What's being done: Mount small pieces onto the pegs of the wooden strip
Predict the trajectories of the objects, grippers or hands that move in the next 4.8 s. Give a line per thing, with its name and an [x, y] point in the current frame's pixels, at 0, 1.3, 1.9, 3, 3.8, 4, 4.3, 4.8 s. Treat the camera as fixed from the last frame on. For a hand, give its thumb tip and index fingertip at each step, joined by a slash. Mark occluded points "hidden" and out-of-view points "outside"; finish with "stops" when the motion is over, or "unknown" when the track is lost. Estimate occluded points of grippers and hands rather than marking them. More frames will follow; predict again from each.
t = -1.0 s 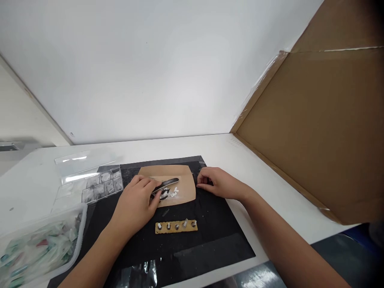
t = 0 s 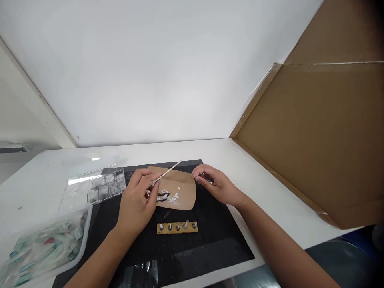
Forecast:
black curved nail file: [162, 175] [172, 187] [172, 189] [172, 184] [173, 183] [174, 182] [175, 181] [177, 179]
clear artificial nail tip: [194, 177] [186, 177] [187, 177] [183, 176] [180, 177] [182, 175] stops
left hand: [157, 182]/[163, 175] [174, 193]/[180, 190] [176, 194]/[180, 192] [171, 191]/[176, 196] [172, 191]/[175, 199] [172, 193]/[176, 194] [169, 194]/[176, 186] [165, 197]/[180, 182]
right hand: [197, 177]/[194, 179] [188, 178]/[187, 177] [190, 178]/[187, 180] [184, 178]/[188, 187] [182, 179]/[188, 189] [183, 178]/[188, 187] stops

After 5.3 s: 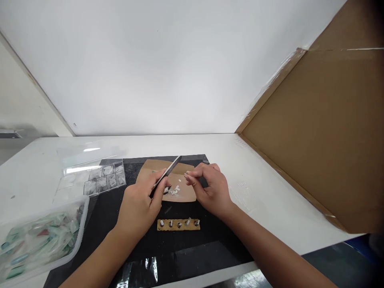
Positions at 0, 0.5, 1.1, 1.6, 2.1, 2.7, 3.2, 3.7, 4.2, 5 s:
black curved nail file: [166, 174] [166, 165] [170, 183] [174, 179] stops
clear artificial nail tip: [185, 174] [185, 175] [184, 180] [182, 186] [185, 189] [185, 194] [193, 199] [191, 198] [205, 222] [198, 221]
left hand: [166, 181]/[168, 170] [162, 176]/[165, 170] [166, 180]/[169, 179] [177, 191]/[187, 182] [180, 192]/[190, 187] [181, 193]/[184, 189] [186, 197]/[182, 192] [186, 195]/[180, 194] [187, 210]/[197, 207] [191, 221]/[197, 214]
right hand: [188, 174]/[191, 180] [186, 176]/[190, 181] [186, 179]/[191, 182] [184, 183]/[192, 189] [185, 186]/[192, 191] [185, 195]/[193, 199] [181, 200]/[197, 197] [181, 199]/[189, 192] [196, 232]/[208, 217] [193, 226]/[203, 218]

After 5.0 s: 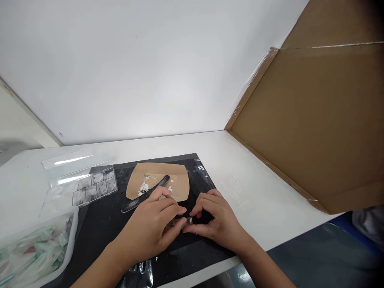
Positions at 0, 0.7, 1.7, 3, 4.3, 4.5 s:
left hand: [182, 220]/[188, 212] [184, 220]/[190, 221] [192, 226]/[190, 221] [191, 222]/[190, 225] [159, 192]/[166, 188] [143, 183]/[155, 162]
right hand: [185, 225]/[195, 215] [185, 226]/[197, 216] [206, 216]/[205, 201] [202, 215]/[202, 202] [204, 165]/[193, 162] [188, 172]/[182, 169]

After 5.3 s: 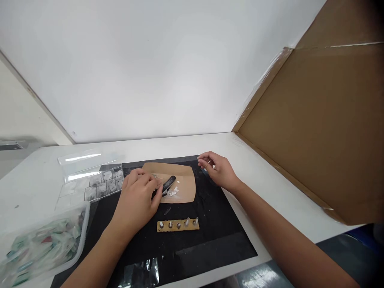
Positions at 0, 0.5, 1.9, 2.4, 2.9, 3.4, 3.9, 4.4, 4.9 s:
black curved nail file: [166, 186] [165, 185] [167, 178] [169, 179] [169, 181] [168, 180] [169, 180] [166, 176] [165, 174]
clear artificial nail tip: [199, 160] [190, 164] [174, 174] [176, 167] [179, 166] [176, 170] [174, 171] [172, 172] [174, 166]
left hand: [161, 186]/[162, 183] [162, 189]/[162, 187] [168, 186]/[174, 180] [168, 187]/[172, 202] [168, 187]/[171, 205] [167, 186]/[168, 206] [168, 188]/[168, 207] [164, 189]/[171, 185] [161, 187]/[166, 178]
right hand: [199, 160]/[198, 160] [193, 166]/[189, 163] [176, 174]/[179, 180] [179, 169]/[184, 178] [179, 170]/[187, 179] [177, 173]/[185, 182] [175, 172]/[184, 183] [174, 171]/[181, 181] [175, 166]/[183, 175]

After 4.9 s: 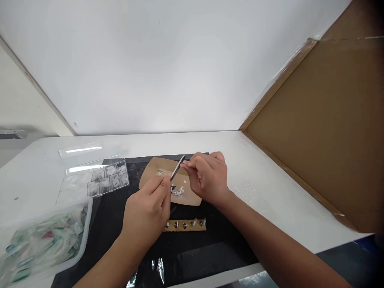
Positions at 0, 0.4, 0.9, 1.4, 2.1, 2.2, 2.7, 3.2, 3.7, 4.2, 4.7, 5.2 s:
black curved nail file: [175, 173] [169, 166] [172, 168] [164, 175] stops
clear artificial nail tip: [182, 164] [190, 162] [185, 168] [184, 181] [184, 189] [184, 189] [182, 191] [187, 221] [190, 224] [188, 220] stops
left hand: [168, 185]/[173, 176] [163, 177]/[167, 166] [166, 175]/[173, 170] [178, 186]/[185, 180] [184, 191]/[182, 184] [184, 193]/[182, 186] [184, 195]/[180, 192] [184, 228]/[183, 214] [189, 224]/[192, 227] [185, 221]/[188, 221] [183, 218]/[186, 223] [181, 217]/[185, 221]
right hand: [183, 164]/[192, 174] [191, 162]/[196, 167] [185, 169]/[194, 172] [186, 178]/[195, 185] [181, 191]/[191, 192] [180, 197]/[191, 192] [180, 203]/[182, 190] [189, 189]/[187, 176] [187, 194]/[186, 180] [186, 197]/[186, 182] [187, 199]/[186, 184] [187, 202]/[186, 187]

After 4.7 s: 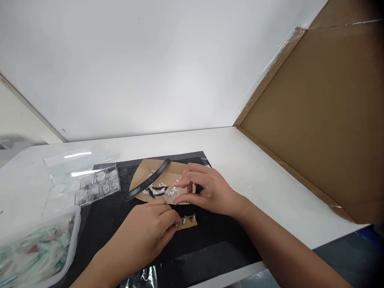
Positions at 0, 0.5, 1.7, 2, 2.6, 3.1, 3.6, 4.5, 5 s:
left hand: [175, 222]/[179, 227] [173, 222]/[178, 225] [174, 224]/[179, 228] [174, 226]/[178, 228] [171, 223]/[177, 221] [171, 224]/[179, 219] [170, 224]/[178, 222] [173, 237]/[163, 219] [151, 189]/[139, 208]
right hand: [176, 203]/[176, 187] [176, 207]/[176, 190] [176, 207]/[176, 190] [176, 207]/[177, 190] [176, 207]/[177, 190] [177, 206]/[177, 191] [178, 206]/[177, 190] [175, 244]/[171, 221] [172, 234]/[172, 216]

